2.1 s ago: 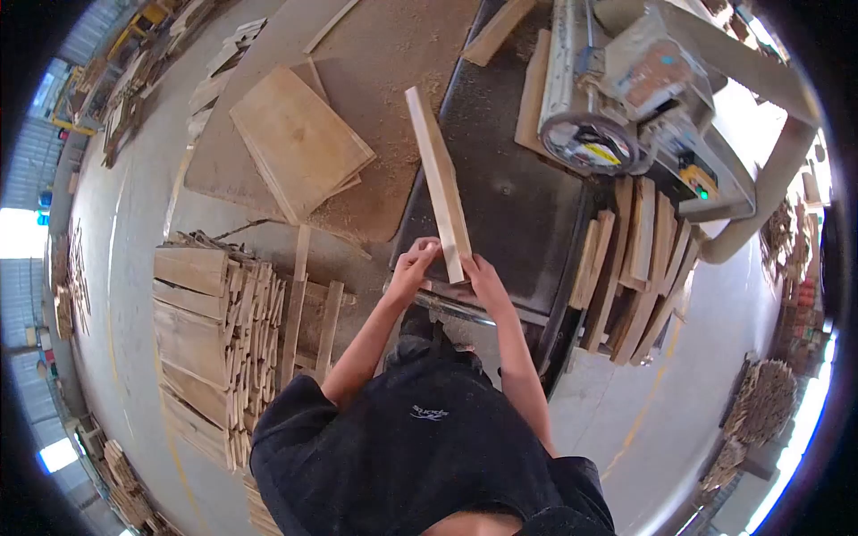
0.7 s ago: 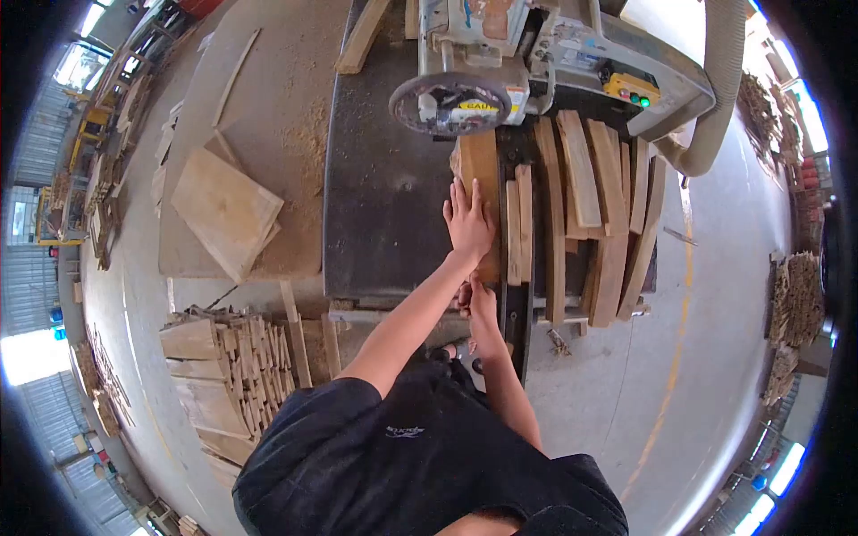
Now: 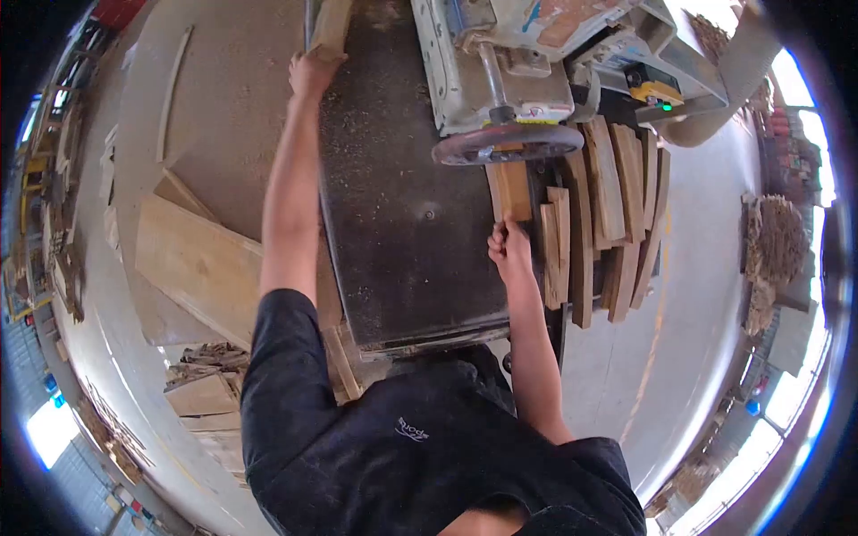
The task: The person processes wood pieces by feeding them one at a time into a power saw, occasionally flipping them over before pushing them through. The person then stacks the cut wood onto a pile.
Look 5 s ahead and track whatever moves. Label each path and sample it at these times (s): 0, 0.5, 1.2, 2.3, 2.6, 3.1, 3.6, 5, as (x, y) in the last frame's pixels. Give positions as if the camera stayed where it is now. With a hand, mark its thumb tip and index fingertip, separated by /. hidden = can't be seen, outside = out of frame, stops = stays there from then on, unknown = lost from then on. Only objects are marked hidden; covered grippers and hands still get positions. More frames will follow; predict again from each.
narrow wooden plank with an uneven edge: (508, 185) (509, 160) hidden hidden hidden hidden hidden hidden
narrow wooden plank: (331, 23) (371, 99) (449, 342) (524, 247) stops
left hand: (330, 51)/(298, 37) (386, 177)/(366, 166) (446, 383)/(466, 369) (533, 277)/(523, 252) stops
right hand: (510, 212)/(498, 228) (504, 175)/(486, 194) (484, 380)/(479, 363) (513, 325)/(496, 332) (516, 326)/(489, 330) (519, 326)/(490, 327) (518, 326)/(491, 326) (515, 326)/(505, 341)

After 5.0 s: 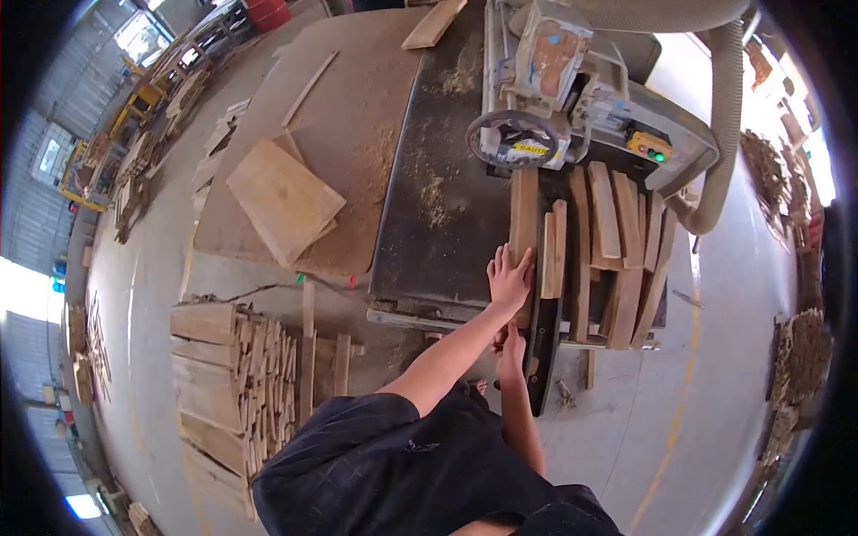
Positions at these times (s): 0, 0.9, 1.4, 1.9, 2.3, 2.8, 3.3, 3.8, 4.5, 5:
narrow wooden plank: (523, 234) (522, 201) (521, 185) hidden hidden hidden hidden hidden hidden hidden
medium-width wooden board with an angled edge: (434, 23) (370, 79) (363, 82) (337, 184) (375, 267) (432, 297) (529, 298) (532, 268) (503, 201) (493, 210)
left hand: (528, 269)/(526, 249) (372, 105)/(351, 96) (375, 111)/(367, 109) (340, 228)/(367, 217) (394, 305)/(377, 295) (420, 338)/(403, 312) (471, 330)/(453, 315) (471, 295)/(452, 282) (477, 227)/(457, 223) (472, 245)/(457, 238)
right hand: (511, 322)/(499, 334) (528, 224)/(517, 237) (523, 193)/(513, 206) (428, 236)/(416, 246) (445, 307)/(451, 292) (471, 358)/(467, 352) (503, 356)/(508, 345) (508, 320)/(511, 311) (510, 264)/(517, 260) (511, 282)/(509, 279)

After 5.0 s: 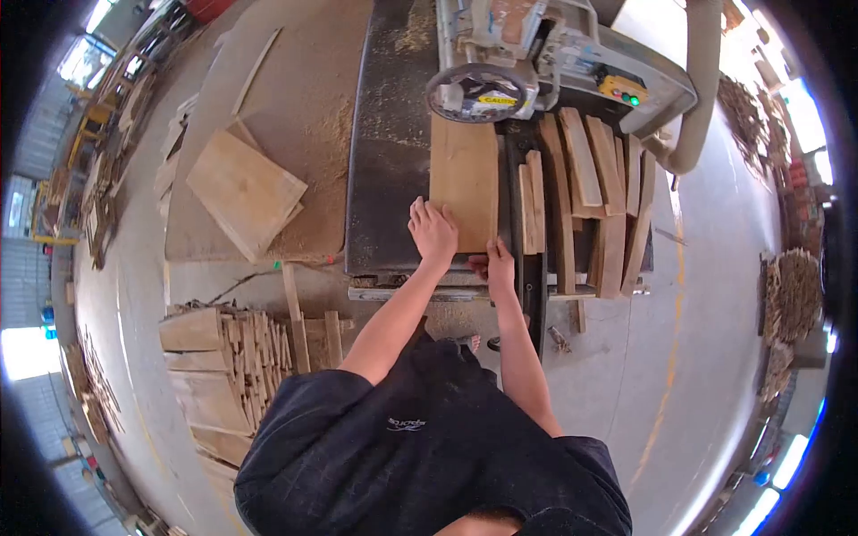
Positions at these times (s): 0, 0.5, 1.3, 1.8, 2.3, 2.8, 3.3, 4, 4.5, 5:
medium-width wooden board with an angled edge: (464, 174) (491, 238) (465, 124) (404, 118) (376, 79) stops
wide wooden board: (244, 192) (244, 192) (244, 192) (244, 192) (248, 188) (296, 201) (395, 246) (398, 245) (398, 244) (403, 240)
thin bark strip: hidden hidden hidden hidden hidden hidden (345, 269) (345, 267) (347, 267) (312, 265)
left hand: (446, 207)/(428, 202) (441, 268)/(421, 257) (445, 177)/(429, 171) (430, 140)/(420, 133) (247, 238)/(219, 268) (333, 266)/(306, 257) (379, 336)/(371, 319) (371, 331)/(372, 322) (367, 326)/(374, 315) (293, 343)/(296, 336)
right hand: (491, 241)/(488, 237) (490, 299)/(487, 287) (491, 206)/(493, 202) (496, 169)/(488, 177) (492, 195)/(488, 191) (488, 246)/(483, 241) (482, 293)/(468, 297) (457, 300)/(462, 295) (457, 298)/(461, 292) (460, 294)/(464, 286)

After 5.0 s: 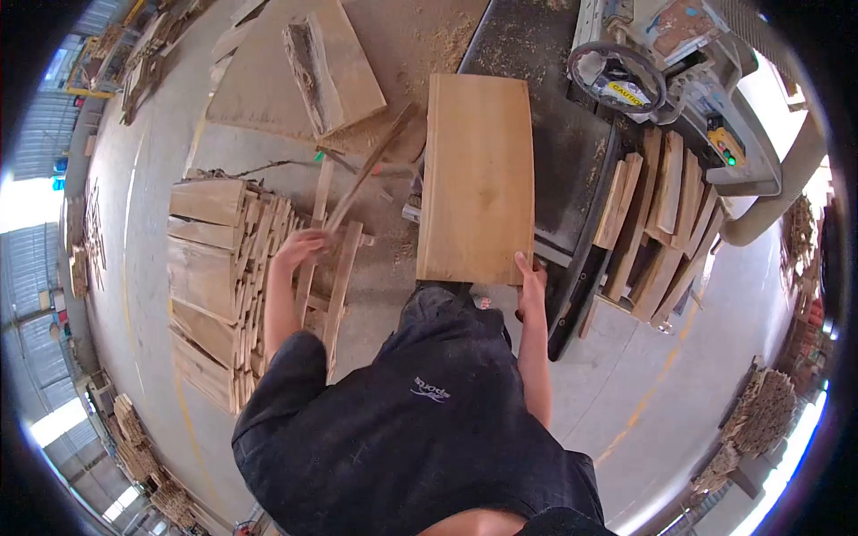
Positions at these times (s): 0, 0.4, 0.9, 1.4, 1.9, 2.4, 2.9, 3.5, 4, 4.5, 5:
medium-width wooden board with an angled edge: (551, 14) (551, 14) (551, 14) (551, 14) (551, 14) (551, 14) (551, 14) (551, 14) outside outside (512, 36)
wide wooden board: (477, 178) (479, 179) (385, 172) (371, 168) (479, 200) (546, 206) (574, 159) (569, 64) (563, 23) outside outside
thin bark strip: (370, 167) hidden hidden hidden hidden hidden (355, 266) stops
left hand: (320, 241)/(325, 236) (335, 230)/(345, 234) (440, 227)/(456, 232) (411, 228)/(437, 220) (423, 244)/(403, 223) (489, 235)/(456, 215) (523, 192)/(491, 177) (549, 120)/(522, 98) outside (499, 33)/(471, 7) (495, 128)/(449, 91)
right hand: (517, 255)/(520, 248) (518, 256)/(522, 253) (360, 317)/(347, 276) (372, 264)/(393, 221) (493, 287)/(496, 279) (528, 298)/(526, 292) (563, 253)/(544, 263) (594, 188)/(580, 197) (607, 145)/(585, 153) (596, 142)/(578, 152) (555, 199)/(543, 207)

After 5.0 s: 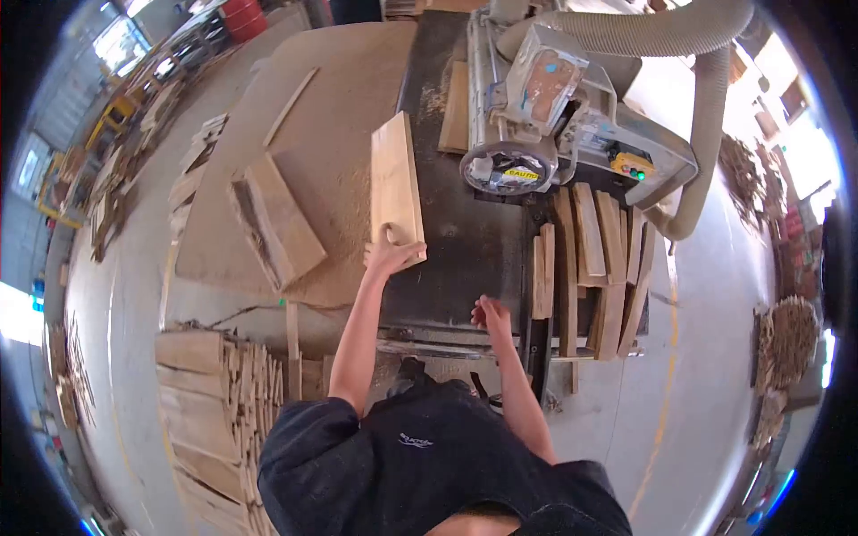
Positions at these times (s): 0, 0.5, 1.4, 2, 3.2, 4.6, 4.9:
medium-width wooden board with an angled edge: (395, 188) (391, 287) (501, 289) (501, 254) (499, 253) hidden hidden
bark-edged wooden board: (276, 221) (276, 221) (276, 221) (276, 221) (276, 221) (269, 211) (269, 244)
left hand: (416, 253)/(372, 230) (396, 350)/(406, 330) (499, 325)/(494, 304) (503, 274)/(496, 252) (500, 266)/(486, 241) (249, 234)/(238, 239) (256, 275)/(240, 282)
right hand: (485, 295)/(477, 305) (478, 373)/(469, 374) (511, 370)/(498, 372) (512, 327)/(495, 339) (514, 319)/(505, 332) (516, 232)/(509, 236) (509, 274)/(506, 272)

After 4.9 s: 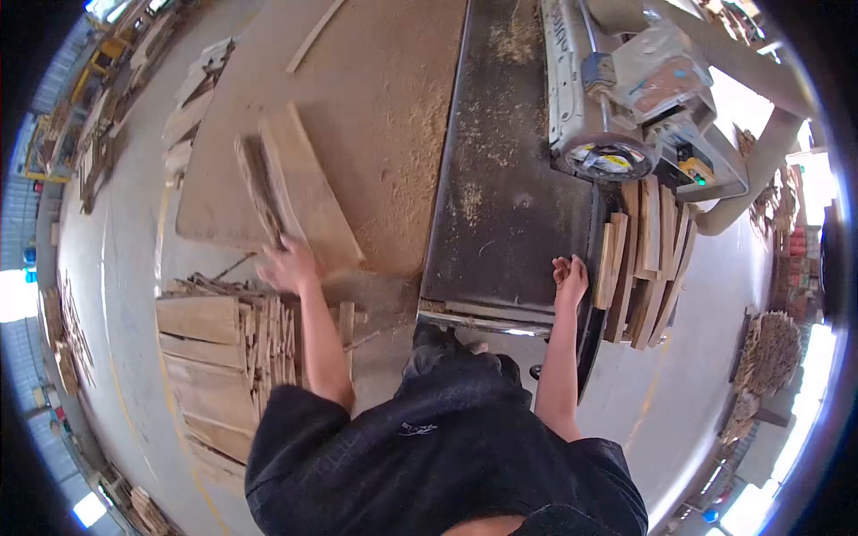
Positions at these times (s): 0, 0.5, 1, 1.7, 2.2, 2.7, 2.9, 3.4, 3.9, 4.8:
wide wooden board: (480, 24) (480, 24) (480, 24) (480, 24) (480, 24) (480, 24) (480, 24) (504, 58) (507, 229) (505, 275)
bark-edged wooden board: (298, 194) (335, 287) (519, 309) (557, 248) (567, 211) (555, 174) (555, 158) (542, 88) hidden hidden
left hand: (285, 237)/(263, 244) (328, 330)/(310, 326) (506, 357)/(473, 335) (549, 280)/(521, 257) (556, 207)/(530, 184) (394, 12)/(378, 6) (443, 9)/outside (503, 80)/(474, 62) (506, 263)/(474, 244) (497, 279)/(472, 265)
right hand: (579, 258)/(573, 254) (557, 290)/(547, 288) (516, 379)/(509, 374) (564, 323)/(549, 335) (580, 264)/(570, 280) (589, 218)/(575, 232) (592, 204)/(575, 218) (587, 211)/(576, 222) (555, 289)/(551, 287) (515, 388)/(513, 385)

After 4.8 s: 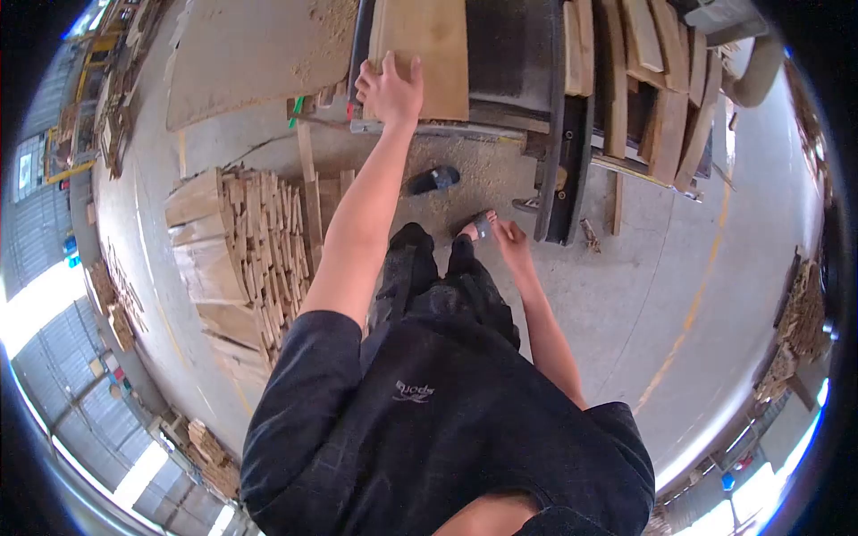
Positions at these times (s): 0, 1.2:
wide wooden board: (421, 54) (431, 33)
left hand: (417, 62)/(386, 54) (427, 84)/(396, 76)

